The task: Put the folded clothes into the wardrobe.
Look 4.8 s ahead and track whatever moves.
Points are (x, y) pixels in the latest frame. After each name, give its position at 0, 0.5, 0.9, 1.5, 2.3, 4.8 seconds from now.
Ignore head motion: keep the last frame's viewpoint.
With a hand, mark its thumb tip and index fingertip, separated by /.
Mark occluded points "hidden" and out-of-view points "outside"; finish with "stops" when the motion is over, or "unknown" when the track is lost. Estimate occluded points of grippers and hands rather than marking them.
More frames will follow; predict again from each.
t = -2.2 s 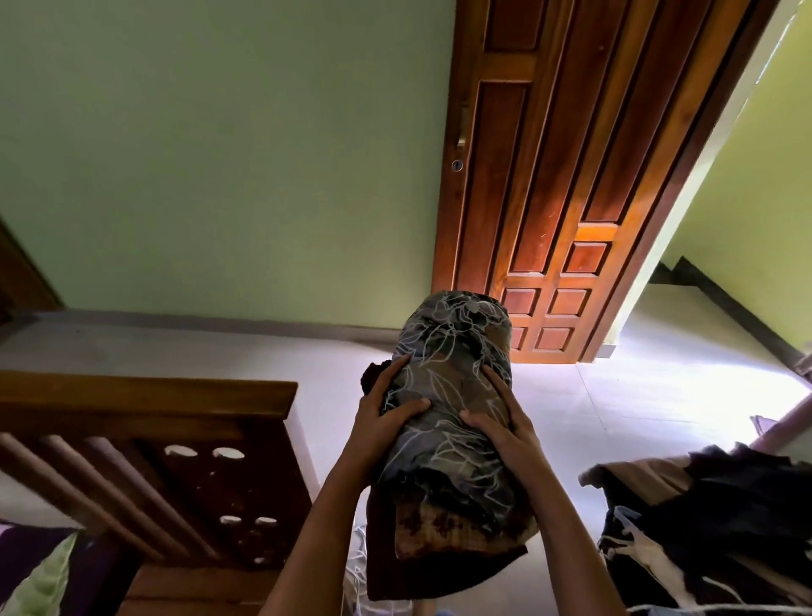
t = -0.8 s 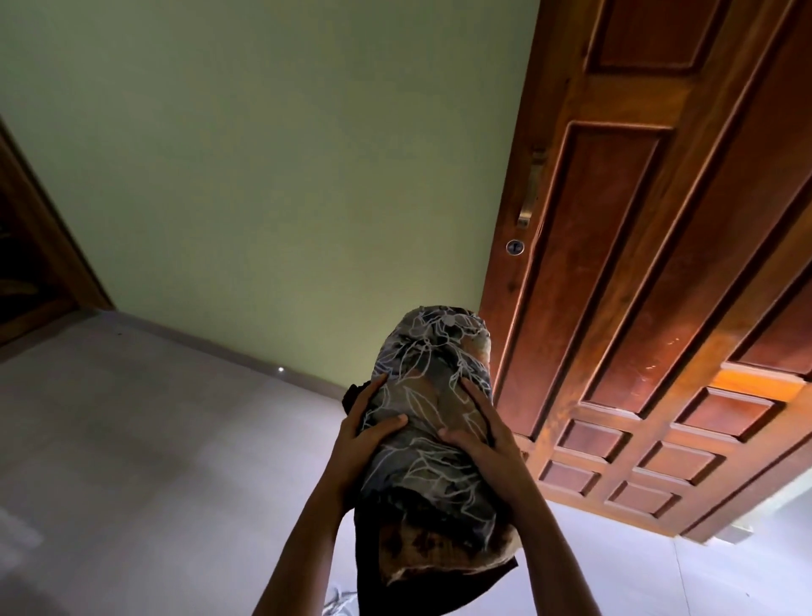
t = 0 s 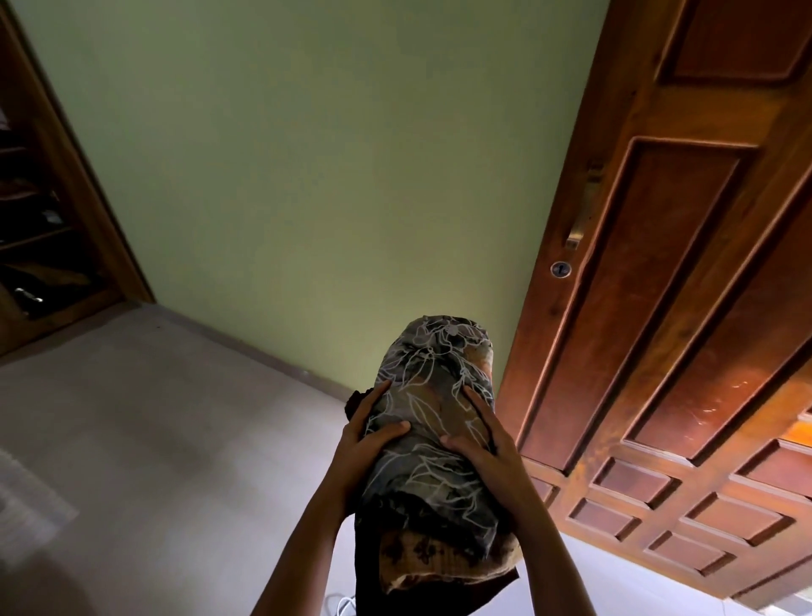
grey leaf-patterned folded clothes stack: (431, 457) (324, 333) (226, 267) (135, 201) (20, 167) outside
left hand: (407, 420)/(396, 376) (308, 310)/(298, 281) (212, 251)/(200, 228) (116, 190)/(97, 175) (2, 156)/outside outside
right hand: (437, 438)/(459, 384) (328, 315)/(345, 282) (232, 253)/(244, 230) (131, 188)/(136, 174) (16, 154)/(21, 146) outside

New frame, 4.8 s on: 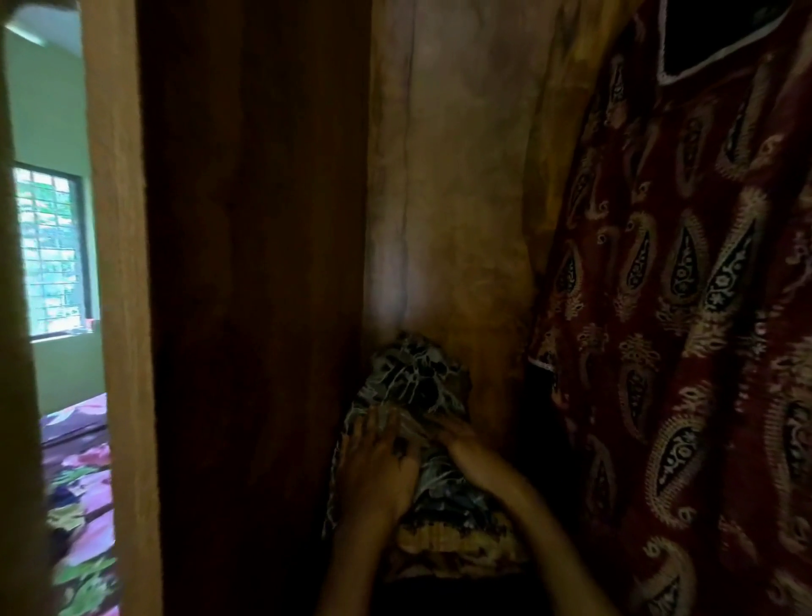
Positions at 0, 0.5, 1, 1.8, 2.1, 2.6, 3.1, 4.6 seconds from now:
left hand: (413, 433)/(393, 397) (413, 440)/(394, 415) (467, 464)/(457, 438) unknown
right hand: (434, 433)/(432, 412) (432, 429)/(442, 400) (517, 493)/(519, 481) unknown

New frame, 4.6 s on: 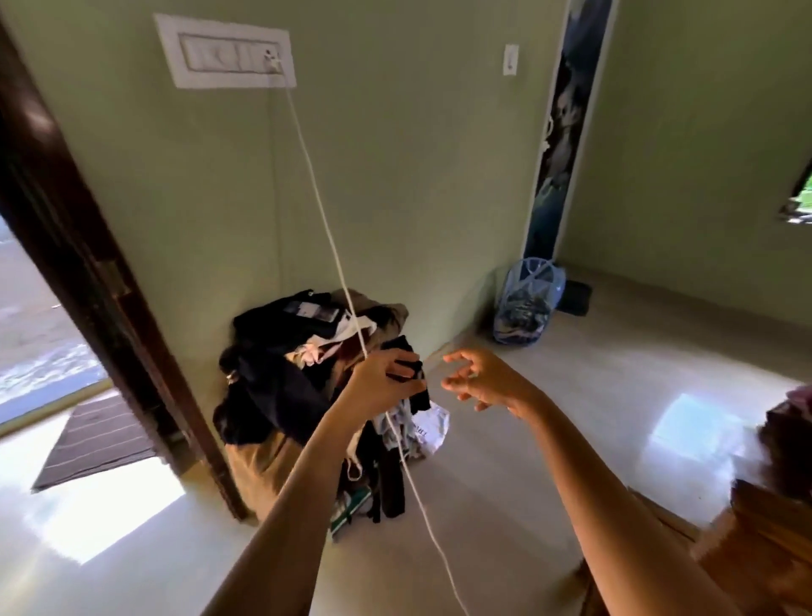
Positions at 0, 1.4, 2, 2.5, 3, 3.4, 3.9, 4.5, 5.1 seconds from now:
left hand: (422, 385)/(416, 361) (548, 263)/(553, 255) (720, 247)/(722, 239) (760, 255)/(767, 248) outside outside outside outside outside
right hand: (443, 384)/(445, 363) (553, 277)/(565, 275) (725, 273)/(738, 274) (780, 272)/(792, 270) outside outside outside outside outside

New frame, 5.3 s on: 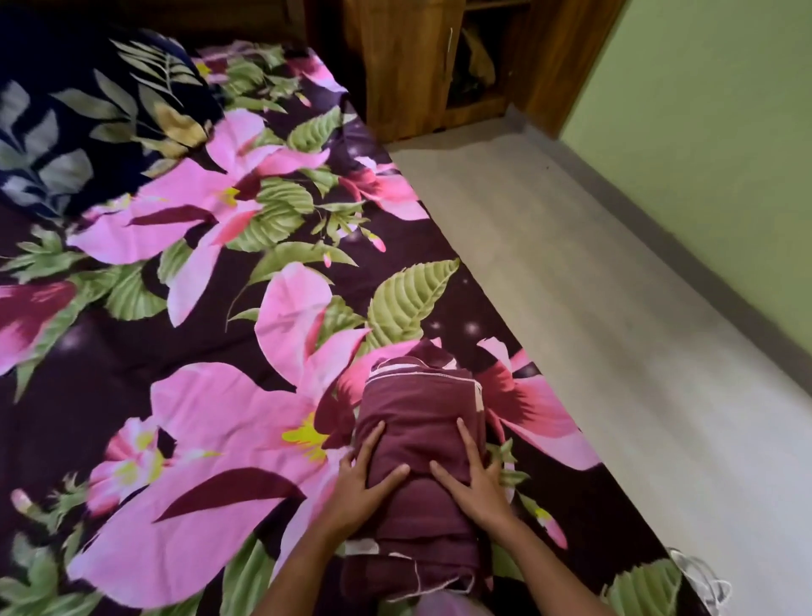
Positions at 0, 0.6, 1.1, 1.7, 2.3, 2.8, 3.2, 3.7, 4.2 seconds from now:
maroon folded clothes: (419, 470) (422, 480) outside hidden hidden hidden hidden hidden hidden
left hand: (413, 470)/(387, 421) (434, 491)/(394, 425) outside unknown
right hand: (425, 464)/(456, 416) (427, 473)/(455, 422) outside unknown

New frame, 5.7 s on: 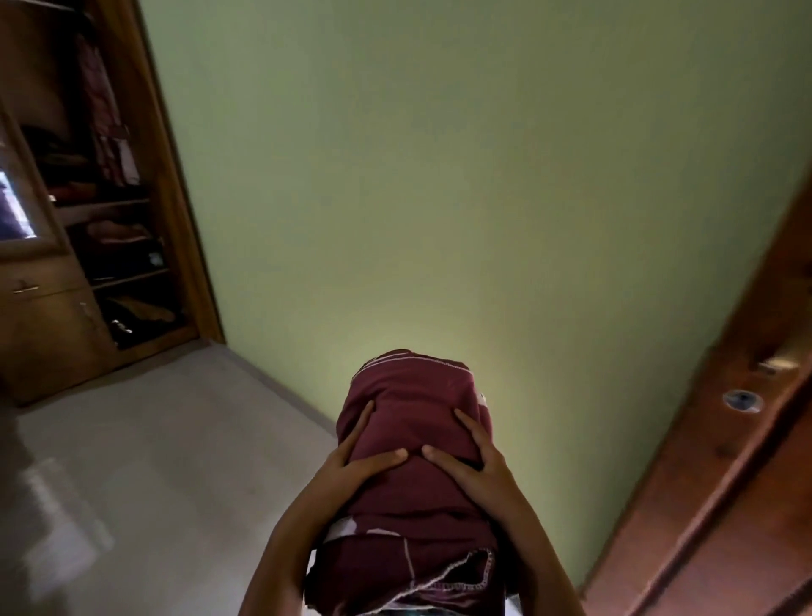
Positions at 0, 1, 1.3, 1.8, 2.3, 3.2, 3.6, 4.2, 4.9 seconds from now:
maroon folded clothes: (412, 483) (168, 176) (134, 185) (87, 152) (92, 146) (41, 119) (44, 124) (40, 119) (76, 122)
left hand: (407, 456)/(377, 393) (178, 224)/(153, 215) (136, 223)/(113, 217) (97, 182)/(84, 180) (96, 161)/(79, 154) (40, 118)/(20, 108) (36, 117)/(20, 106) (41, 125)/(29, 122) (125, 183)/(124, 180)
right hand: (424, 447)/(450, 402) (188, 230)/(198, 219) (144, 222)/(153, 216) (111, 191)/(120, 185) (103, 164)/(107, 157) unknown

